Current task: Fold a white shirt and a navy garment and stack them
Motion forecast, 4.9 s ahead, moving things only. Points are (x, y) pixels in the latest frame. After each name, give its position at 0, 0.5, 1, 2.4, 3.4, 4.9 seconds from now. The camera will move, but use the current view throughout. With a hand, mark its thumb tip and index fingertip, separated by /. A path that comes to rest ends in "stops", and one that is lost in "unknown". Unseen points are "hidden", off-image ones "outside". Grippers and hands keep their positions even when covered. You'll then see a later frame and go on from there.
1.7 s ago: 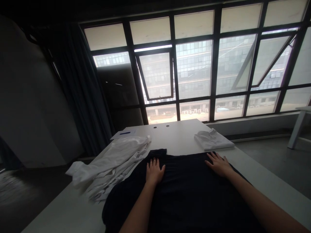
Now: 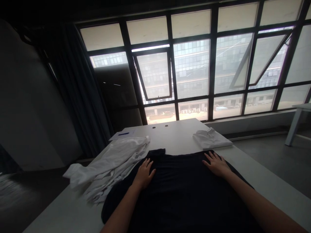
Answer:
left hand: (156, 169)/(155, 162) (162, 179)/(162, 165) (162, 179)/(159, 164) (160, 176)/(158, 165) (150, 157)/(148, 157) (153, 160)/(152, 157)

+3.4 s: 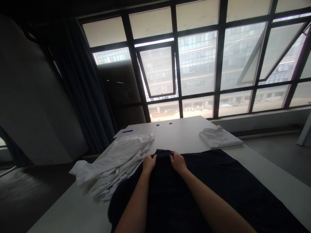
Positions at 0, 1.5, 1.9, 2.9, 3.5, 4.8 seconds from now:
left hand: (155, 155)/(154, 155) (159, 158)/(158, 156) (154, 152)/(154, 152) (156, 157)/(155, 163) (151, 156)/(150, 152) (146, 159)/(146, 159)
right hand: (171, 156)/(171, 154) (171, 156)/(171, 156) (174, 157)/(172, 155) (173, 162)/(169, 159) (171, 167)/(168, 168) (171, 163)/(169, 155)

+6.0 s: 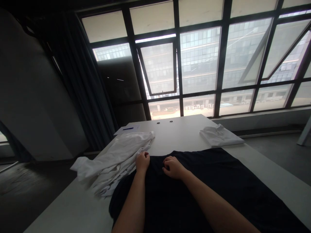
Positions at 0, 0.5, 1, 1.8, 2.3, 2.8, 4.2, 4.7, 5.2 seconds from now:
navy T-shirt: (191, 193) (191, 193) (191, 192) (193, 193) (192, 192) (193, 192) (192, 185) (192, 181) (192, 177)
left hand: (147, 155)/(149, 155) (149, 155)/(148, 156) (161, 157)/(160, 153) (167, 168)/(165, 159) (161, 170)/(159, 160) (166, 189)/(161, 170) (162, 188)/(162, 172) (161, 190)/(159, 172) (160, 183)/(160, 174)
right hand: (164, 169)/(167, 171) (169, 159)/(169, 154) (169, 161)/(170, 154) (166, 162)/(167, 153) (192, 171)/(189, 159) (220, 173)/(219, 160) (221, 163)/(219, 158) (209, 179)/(210, 164) (207, 168)/(208, 158)

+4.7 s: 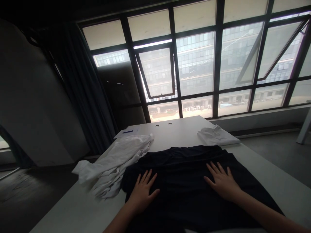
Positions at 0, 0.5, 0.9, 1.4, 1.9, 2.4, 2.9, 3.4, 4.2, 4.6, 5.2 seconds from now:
left hand: (159, 190)/(157, 174) (158, 183)/(158, 175) (162, 202)/(163, 181) (160, 207)/(163, 194) (150, 191)/(153, 194) (153, 196)/(155, 196) (154, 212)/(158, 208) (153, 189)/(152, 199) (153, 185)/(150, 195) (155, 190)/(154, 192) (151, 197)/(153, 185)
right hand: (205, 178)/(206, 165) (203, 169)/(205, 159) (188, 192)/(183, 184) (171, 207)/(170, 204) (174, 222)/(165, 198) (174, 217)/(166, 201) (170, 213)/(166, 201) (171, 222)/(165, 197) (173, 202)/(167, 192) (175, 190)/(171, 188) (175, 198)/(175, 180)

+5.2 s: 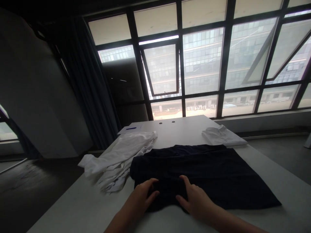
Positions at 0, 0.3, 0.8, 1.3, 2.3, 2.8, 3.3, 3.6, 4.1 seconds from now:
navy T-shirt: (194, 175) (194, 175) (194, 175) (194, 179) (197, 186) (197, 186) (195, 188) (195, 196) (192, 192)
left hand: (156, 193)/(159, 181) (157, 206)/(160, 185) (165, 213)/(168, 206) (161, 211)/(161, 211) (163, 227)/(164, 191) (168, 173)/(164, 163) (166, 173)/(160, 161) (165, 188)/(157, 173) (163, 164)/(155, 160)
right hand: (181, 196)/(180, 178) (181, 200)/(179, 185) (180, 210)/(181, 203) (181, 215)/(180, 217) (186, 220)/(181, 190) (186, 174)/(187, 163) (196, 173)/(195, 161) (203, 190)/(200, 172) (200, 160)/(203, 153)

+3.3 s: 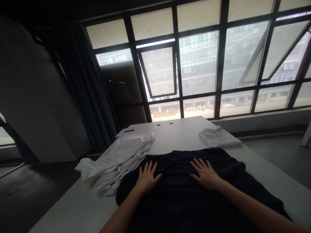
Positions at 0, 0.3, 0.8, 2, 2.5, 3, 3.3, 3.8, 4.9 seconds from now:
navy T-shirt: (190, 190) (190, 198) (188, 193) (188, 191) (186, 187) (186, 185) (187, 179) (189, 180) (191, 185)
left hand: (162, 175)/(156, 163) (160, 190)/(153, 175) (159, 166)/(152, 162) (164, 166)/(160, 160) (150, 157)/(149, 153) (146, 156)/(147, 153) (148, 149)/(148, 146) (164, 180)/(163, 167) (172, 226)/(170, 226)
right hand: (191, 175)/(191, 162) (197, 191)/(195, 173) (196, 161)/(199, 154) (221, 150)/(223, 150) (220, 150)/(220, 146) (221, 151)/(216, 145) (216, 145)/(214, 137) (203, 177)/(199, 164) outside/(209, 225)

